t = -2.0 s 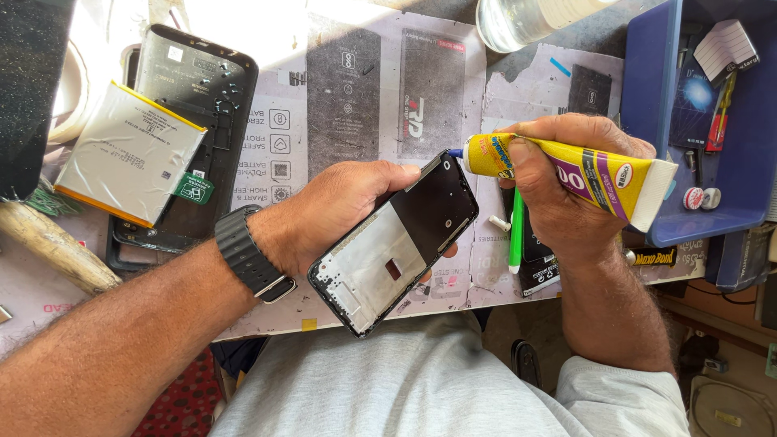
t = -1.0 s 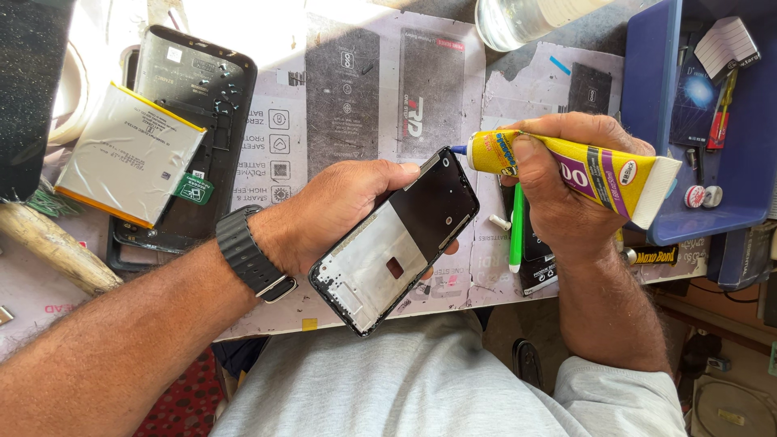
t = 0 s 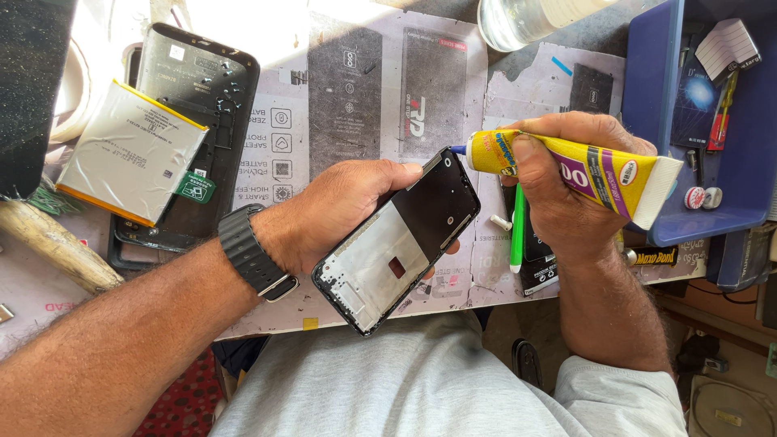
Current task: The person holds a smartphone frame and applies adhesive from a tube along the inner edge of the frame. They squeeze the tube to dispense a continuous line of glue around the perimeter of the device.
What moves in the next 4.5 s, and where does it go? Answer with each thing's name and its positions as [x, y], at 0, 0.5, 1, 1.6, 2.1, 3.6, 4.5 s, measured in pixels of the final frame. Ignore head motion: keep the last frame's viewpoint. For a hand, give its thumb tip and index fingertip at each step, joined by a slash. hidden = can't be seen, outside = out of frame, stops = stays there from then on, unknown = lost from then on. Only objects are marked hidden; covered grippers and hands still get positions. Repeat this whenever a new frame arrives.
black and silver smartphone frame: [396, 242] [400, 238] [404, 237] [411, 234] [432, 267] [470, 327] [470, 329]
yellow glue tube with blue nozzle: [573, 170] [569, 171] [567, 175] [598, 161] [685, 190] [573, 294] [567, 288]
left hand: [425, 183]/[454, 215] [417, 162]/[461, 211] [418, 158]/[468, 196] [418, 156]/[475, 189] [410, 191]/[484, 213] [447, 264]/[516, 283] [451, 263]/[516, 285]
right hand: [524, 133]/[537, 124] [520, 137]/[530, 128] [518, 141]/[530, 136] [549, 136]/[557, 133] [647, 172]/[637, 167] [528, 281]/[540, 260] [519, 277]/[535, 259]

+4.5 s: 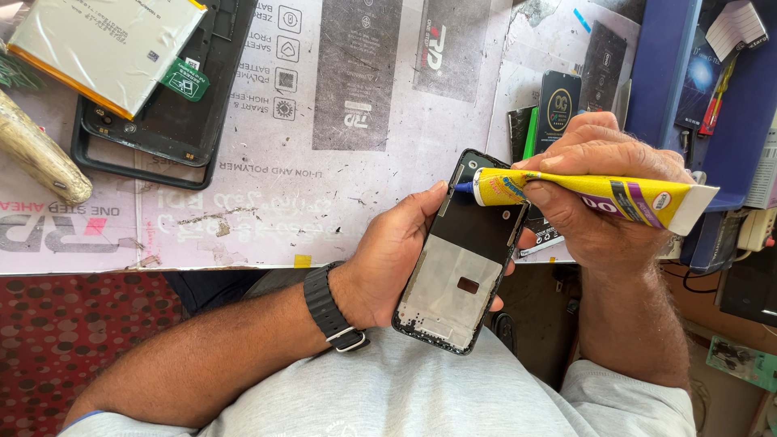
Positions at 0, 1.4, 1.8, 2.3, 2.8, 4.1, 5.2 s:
black and silver smartphone frame: [463, 251] [465, 250] [464, 249] [464, 249] [463, 246] [463, 233] [463, 237]
yellow glue tube with blue nozzle: [585, 194] [600, 166] [603, 158] [599, 167] [585, 196] [547, 251] [557, 233]
left hand: [447, 180]/[518, 203] [446, 179]/[518, 203] [446, 179]/[519, 202] [447, 179]/[519, 201] [442, 178]/[516, 199] [434, 176]/[492, 198] [434, 179]/[496, 205]
right hand: [530, 185]/[555, 161] [549, 155]/[575, 134] [552, 143]/[581, 125] [548, 153]/[575, 135] [534, 185]/[556, 162] [496, 241]/[514, 219] [504, 225]/[524, 205]

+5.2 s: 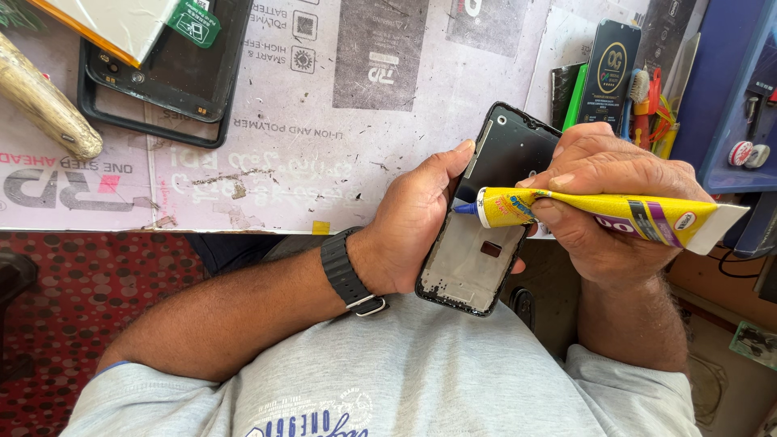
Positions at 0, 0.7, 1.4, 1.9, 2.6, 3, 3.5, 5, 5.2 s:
yellow glue tube with blue nozzle: [600, 212] [604, 202] [596, 214] [594, 213] [605, 198] [610, 192] [616, 183] [629, 155] [621, 165]
right hand: [539, 199]/[565, 178] [538, 191]/[565, 165] [535, 202]/[562, 180] [532, 201]/[559, 180] [543, 187]/[570, 163] [551, 182]/[579, 156] [561, 169]/[587, 144] [567, 140]/[599, 120] [563, 151]/[594, 129]

